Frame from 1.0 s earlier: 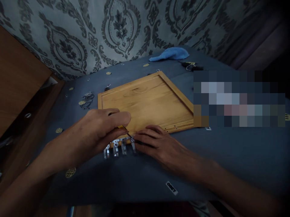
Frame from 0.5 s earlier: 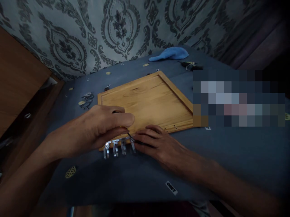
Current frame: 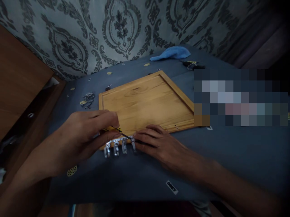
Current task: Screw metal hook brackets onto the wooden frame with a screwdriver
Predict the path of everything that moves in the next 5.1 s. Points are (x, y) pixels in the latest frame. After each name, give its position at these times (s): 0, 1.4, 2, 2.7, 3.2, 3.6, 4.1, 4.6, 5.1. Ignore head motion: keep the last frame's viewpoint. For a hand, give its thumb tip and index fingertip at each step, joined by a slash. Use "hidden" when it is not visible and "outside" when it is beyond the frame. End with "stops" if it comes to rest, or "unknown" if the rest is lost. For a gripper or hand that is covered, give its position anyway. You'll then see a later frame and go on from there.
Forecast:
yellow and black screwdriver: (114, 130) (118, 126) (121, 129) (117, 126) (117, 127) stops
left hand: (118, 130)/(113, 136) (124, 130)/(120, 120) (131, 137)/(128, 119) (123, 132)/(121, 114) (123, 130)/(118, 112) (120, 134)/(120, 115) (124, 133)/(123, 114) (123, 133)/(119, 115) (121, 133)/(122, 116)

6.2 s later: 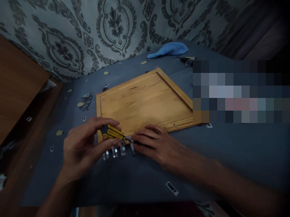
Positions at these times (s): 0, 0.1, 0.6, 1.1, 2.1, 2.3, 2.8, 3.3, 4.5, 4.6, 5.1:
yellow and black screwdriver: (115, 133) (115, 133) (115, 134) (111, 133) (111, 132) (112, 132) (112, 132) (97, 127) (114, 136) (113, 136) (116, 135)
left hand: (119, 138)/(117, 124) (118, 137)/(116, 124) (120, 138)/(116, 128) (117, 136)/(113, 126) (116, 134)/(113, 126) (118, 135)/(116, 128) (119, 137)/(116, 128) (106, 128)/(98, 118) (115, 143)/(120, 132) (115, 141)/(118, 130) (121, 140)/(119, 129)

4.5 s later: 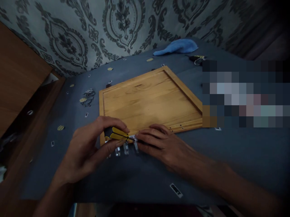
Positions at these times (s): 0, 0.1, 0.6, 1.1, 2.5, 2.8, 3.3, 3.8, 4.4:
yellow and black screwdriver: (120, 134) (119, 134) (122, 133) (122, 134) (117, 130) (121, 135) (121, 133) (109, 127) (117, 132)
left hand: (121, 141)/(127, 130) (121, 139)/(125, 128) (127, 138)/(126, 128) (125, 140)/(131, 123) (123, 137)/(113, 123) (126, 140)/(119, 127) (127, 140)/(121, 126) (117, 130)/(107, 117) (122, 138)/(117, 127)

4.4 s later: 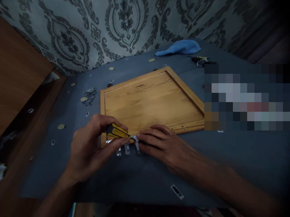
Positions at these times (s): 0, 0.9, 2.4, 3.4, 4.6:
yellow and black screwdriver: (120, 132) (124, 135) (121, 133) (98, 128) (70, 125)
left hand: (125, 138)/(120, 127) (129, 137)/(121, 128) (131, 134)/(130, 126) (111, 127)/(103, 120) (92, 119)/(81, 111)
right hand: (147, 148)/(135, 146) (145, 150)/(135, 146) (148, 147)/(134, 146) (149, 149)/(136, 147) (158, 138)/(141, 137)

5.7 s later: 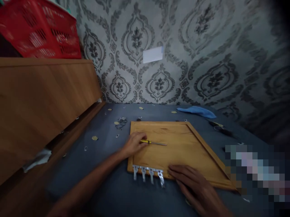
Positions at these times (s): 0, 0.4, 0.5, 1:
left hand: (150, 143)/(149, 139) (128, 126)/(127, 122) (119, 124)/(117, 120) (117, 127)/(116, 124)

